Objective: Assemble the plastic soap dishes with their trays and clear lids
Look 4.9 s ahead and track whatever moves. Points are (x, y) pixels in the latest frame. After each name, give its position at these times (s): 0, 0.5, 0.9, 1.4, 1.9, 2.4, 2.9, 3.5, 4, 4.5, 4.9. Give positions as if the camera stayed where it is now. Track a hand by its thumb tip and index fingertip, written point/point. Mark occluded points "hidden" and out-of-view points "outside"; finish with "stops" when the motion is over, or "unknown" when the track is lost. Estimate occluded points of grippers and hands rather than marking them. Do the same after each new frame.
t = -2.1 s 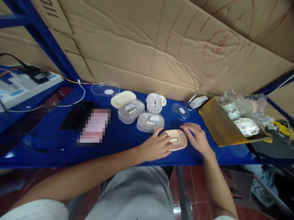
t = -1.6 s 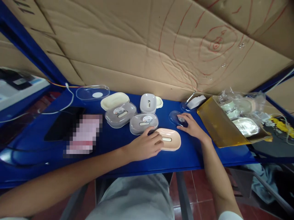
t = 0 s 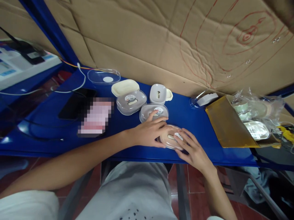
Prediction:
peach slotted soap tray: (173, 137) (173, 138) (172, 137) (175, 132) (180, 116) (179, 124) (181, 117) (179, 107) stops
clear lid with sticker: (173, 136) (174, 136) (173, 136) (176, 130) (182, 114) (180, 123) (182, 115) (179, 105) stops
cream soap dish base: (168, 95) (168, 95) (168, 95) (175, 103) (175, 101) (175, 101) (193, 100) (172, 136) (170, 133) (171, 142) hidden
grey slotted soap tray: (207, 99) (207, 99) (207, 99) (207, 99) (208, 101) (200, 119) (207, 121) (207, 121) (192, 130) (172, 132) (172, 134)
left hand: (165, 146)/(174, 128) (166, 146)/(174, 129) (168, 149)/(172, 139) (167, 143)/(173, 133) (175, 123)/(183, 118) (176, 131)/(177, 126) (176, 124)/(179, 117) (163, 144)/(162, 142) (163, 142)/(172, 126) (163, 143)/(167, 132) (163, 142)/(166, 134)
right hand: (177, 150)/(174, 137) (175, 151)/(174, 136) (176, 107)/(171, 100) (183, 109)/(179, 105) (201, 107)/(204, 100) (191, 107)/(190, 107) (192, 107)/(191, 106) (187, 133)/(187, 124) (206, 137)/(201, 138) (183, 142)/(179, 134) (177, 144)/(174, 134)

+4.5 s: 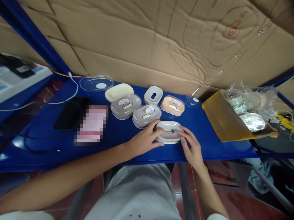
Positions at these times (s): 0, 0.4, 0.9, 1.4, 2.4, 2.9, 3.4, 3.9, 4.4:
grey slotted soap tray: (169, 131) (169, 133) (168, 133) (168, 133) (168, 133) (168, 133) (168, 133) (168, 133) (160, 140)
clear lid with sticker: (193, 100) (193, 100) (193, 100) (193, 100) (193, 99) (192, 106) (201, 105) (162, 138) (161, 138)
grey slotted soap tray: (153, 95) (153, 95) (152, 95) (178, 128) (192, 123) stops
left hand: (162, 144)/(165, 132) (161, 142)/(164, 134) (162, 144)/(165, 134) (165, 143)/(167, 120) (159, 143)/(162, 137) (153, 148)/(157, 144) (151, 151)/(157, 133) (153, 154)/(158, 137) (149, 150)/(153, 134)
right hand: (181, 140)/(176, 133) (176, 143)/(172, 134) (155, 101)/(150, 98) (177, 138)/(175, 129) (195, 105)/(193, 98) (191, 112)/(191, 103) (199, 113)/(206, 102) (164, 155)/(167, 135) (165, 150)/(164, 136)

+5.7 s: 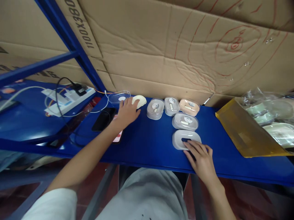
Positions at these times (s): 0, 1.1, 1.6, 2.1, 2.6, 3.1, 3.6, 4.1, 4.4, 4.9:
grey slotted soap tray: (186, 140) (184, 138) (163, 144) (163, 145) (163, 145) (163, 145) (163, 145) (162, 144) (162, 144) (172, 147)
cream soap dish base: (137, 101) (160, 143) hidden hidden hidden hidden hidden hidden hidden hidden
clear lid with sticker: (119, 97) (119, 97) (119, 97) (119, 97) (125, 99) (160, 137) (163, 142) (163, 142) (162, 142) (173, 145)
left hand: (140, 110)/(140, 103) (153, 153)/(157, 140) (154, 156)/(157, 144) (144, 135)/(146, 122) (127, 102)/(128, 102) (155, 155)/(154, 153) (154, 155)/(159, 143) (156, 156)/(160, 145) (156, 157)/(159, 147) (154, 150)/(160, 136)
right hand: (187, 150)/(184, 143) (185, 151)/(181, 144) (168, 159)/(158, 151) (175, 157)/(175, 141) (176, 157)/(175, 143) (167, 158)/(174, 138) (174, 157)/(171, 142) (173, 158)/(168, 146) (171, 158)/(168, 147) (182, 161)/(180, 150)

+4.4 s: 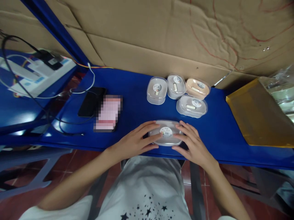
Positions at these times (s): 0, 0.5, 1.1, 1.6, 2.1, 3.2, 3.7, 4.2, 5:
grey slotted soap tray: (191, 107) (191, 107) (191, 107) (191, 107) (182, 115) (203, 108) (214, 115) stops
clear lid with sticker: (192, 105) (192, 105) (192, 105) (202, 105) (210, 120) stops
grey slotted soap tray: (165, 134) (177, 137) (239, 129) stops
clear lid with sticker: (165, 132) (178, 135) (241, 127) stops
clear lid with sticker: (157, 89) (157, 89) (158, 94) (154, 88) (148, 89) hidden hidden hidden hidden
grey slotted soap tray: (157, 92) (157, 92) (159, 97) (157, 101) (157, 98) (145, 83) (144, 85) stops
cream soap dish base: hidden hidden hidden hidden hidden (161, 106) (162, 107) (148, 112) (144, 111)
clear lid with sticker: (176, 85) (176, 85) (176, 85) (176, 85) (176, 85) (176, 85) (173, 85) (176, 82) (171, 82)
grey slotted soap tray: (176, 87) (176, 87) (176, 87) (176, 87) (176, 87) (176, 87) (176, 87) (172, 92) (168, 92)
left hand: (157, 146)/(162, 136) (155, 139)/(162, 124) (160, 106)/(162, 96) (156, 94)/(153, 84) (164, 107)/(162, 102) (151, 92)/(153, 86) (161, 100)/(164, 93) (168, 113)/(169, 110) (166, 110)/(171, 102)
right hand: (173, 147)/(172, 136) (185, 149)/(185, 139) (199, 121)/(202, 104) (201, 105)/(199, 98) (176, 120)/(175, 113) (193, 107)/(196, 105) (169, 89)/(174, 79) (173, 89)/(171, 87) (170, 91)/(167, 92)

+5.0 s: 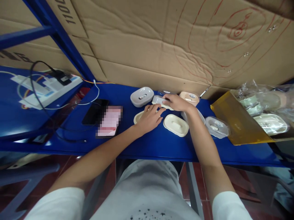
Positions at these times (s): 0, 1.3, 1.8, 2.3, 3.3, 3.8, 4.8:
peach slotted soap tray: (189, 99) (189, 99) (187, 103) (196, 97) (200, 99) stops
clear lid with sticker: (190, 97) (195, 95) (201, 98) hidden hidden hidden hidden
cream soap dish base: (176, 125) (176, 125) (176, 125) (176, 125) (176, 125) (176, 125) (172, 132)
grey slotted soap tray: (194, 118) (194, 118) (194, 118) (194, 118) (188, 118) (195, 111) (194, 112)
cream soap dish base: (143, 119) (143, 119) (143, 119) (143, 119) (143, 119) (143, 119) (144, 137)
grey slotted soap tray: (162, 101) (166, 96) stops
left hand: (161, 117)/(165, 111) (160, 118)/(162, 116) (161, 118)/(162, 116) (165, 124)/(167, 117) (168, 131)/(170, 122) (167, 124)/(167, 119) (138, 147)/(138, 146)
right hand: (163, 101)/(161, 102) (194, 97)/(191, 94) (181, 108)/(181, 103) (190, 101)/(190, 96) (188, 112)/(186, 107) (203, 107)/(200, 99) (170, 128)/(166, 128)

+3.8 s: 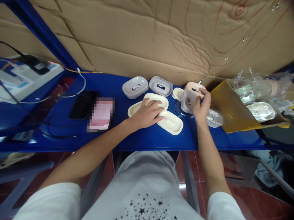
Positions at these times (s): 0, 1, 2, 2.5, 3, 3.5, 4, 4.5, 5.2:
grey slotted soap tray: (191, 101) (190, 102) (188, 101) (180, 105) (150, 125) (147, 127) stops
cream soap dish base: (137, 110) (139, 129) (146, 125) (146, 125) hidden hidden hidden hidden hidden
left hand: (162, 115)/(163, 110) (134, 139)/(134, 139) (140, 136)/(141, 127) (141, 135)/(138, 123) (142, 138)/(138, 119) (141, 139)/(143, 126) (136, 117)/(135, 105) (144, 104)/(143, 90) (138, 137)/(140, 126)
right hand: (199, 97)/(197, 89) (166, 119)/(162, 119) (182, 108)/(187, 106) (180, 115)/(180, 108) (152, 138)/(148, 130) (150, 139)/(145, 131) (149, 142)/(148, 131) (165, 137)/(155, 131) (184, 118)/(186, 106)

